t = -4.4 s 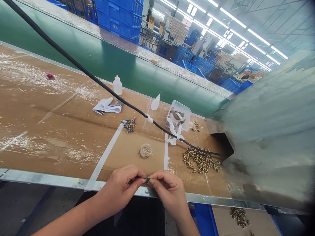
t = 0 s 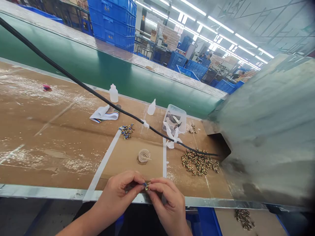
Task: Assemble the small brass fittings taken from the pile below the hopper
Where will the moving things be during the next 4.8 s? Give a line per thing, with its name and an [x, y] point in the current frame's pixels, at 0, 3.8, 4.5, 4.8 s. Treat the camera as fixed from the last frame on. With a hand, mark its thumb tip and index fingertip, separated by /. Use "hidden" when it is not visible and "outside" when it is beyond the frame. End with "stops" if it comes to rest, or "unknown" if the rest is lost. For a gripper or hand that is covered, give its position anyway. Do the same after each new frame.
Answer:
left hand: [143, 184]/[144, 186] [134, 176]/[136, 170] [135, 180]/[142, 176] [134, 176]/[136, 173]
right hand: [152, 190]/[149, 188] [169, 187]/[168, 184] [138, 178]/[142, 178] [144, 173]/[145, 174]

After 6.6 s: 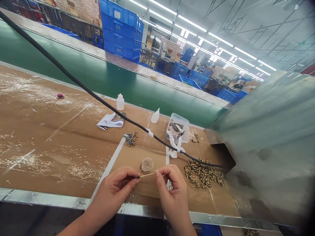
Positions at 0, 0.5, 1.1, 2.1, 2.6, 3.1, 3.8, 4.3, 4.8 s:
small dark blue insert: [139, 177] [139, 177] [138, 178] hidden hidden [140, 180] [142, 182] stops
thin wooden toothpick: [148, 174] [143, 185] [148, 180] [150, 166] stops
small brass fitting: hidden hidden hidden hidden hidden [189, 173] [162, 181] [153, 183] [151, 181]
right hand: [158, 173]/[156, 179] [148, 195]/[146, 194] [159, 185]/[156, 187] [178, 173]/[174, 172] [190, 177]/[187, 175] [192, 175]/[189, 175] [162, 183]/[159, 178] [155, 182]/[154, 181] [153, 182]/[151, 179]

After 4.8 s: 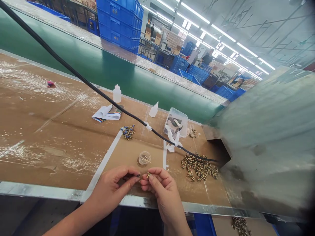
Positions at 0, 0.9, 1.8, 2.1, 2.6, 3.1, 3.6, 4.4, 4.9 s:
small dark blue insert: [139, 176] [139, 176] [140, 177] [140, 177] [139, 178] [140, 178] [141, 179] [141, 181] [141, 183]
small brass fitting: [148, 174] [145, 177] [144, 177] [144, 177] [142, 178] [142, 178] [143, 178] [143, 181] [143, 182]
left hand: [137, 177]/[140, 177] [137, 178]/[140, 177] [137, 179]/[141, 180] [137, 179]/[141, 180] [136, 179]/[140, 180] [136, 179]/[141, 179] [136, 179]/[140, 180] [135, 181]/[140, 183] [135, 183]/[139, 186]
right hand: [150, 175]/[148, 172] [147, 178]/[146, 176] [146, 179]/[144, 177] [146, 179]/[145, 177] [144, 181]/[144, 182] [145, 181]/[144, 182] [146, 181]/[145, 182] [145, 183]/[144, 186] [144, 185]/[143, 189]

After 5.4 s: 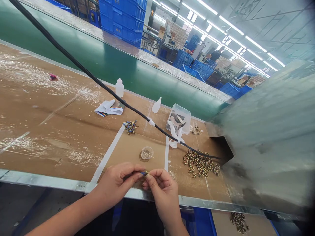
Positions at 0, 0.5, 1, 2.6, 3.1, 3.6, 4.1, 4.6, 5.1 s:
left hand: [140, 173]/[146, 170] [139, 177]/[144, 179] [139, 179]/[142, 183] unknown
right hand: [148, 175]/[147, 178] [148, 177]/[146, 179] [148, 179]/[144, 183] [146, 178]/[144, 179] [146, 178]/[144, 179] [147, 178]/[145, 181] stops

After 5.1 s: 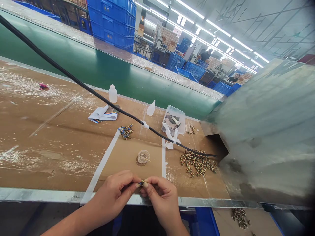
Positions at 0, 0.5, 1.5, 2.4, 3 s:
left hand: [138, 184]/[141, 189] [138, 184]/[141, 190] [138, 184]/[142, 189] [138, 182]/[144, 182] [140, 180]/[140, 192]
right hand: [145, 184]/[143, 187] [145, 183]/[143, 186] [145, 184]/[143, 186] [146, 187]/[145, 181] [149, 182]/[145, 180]

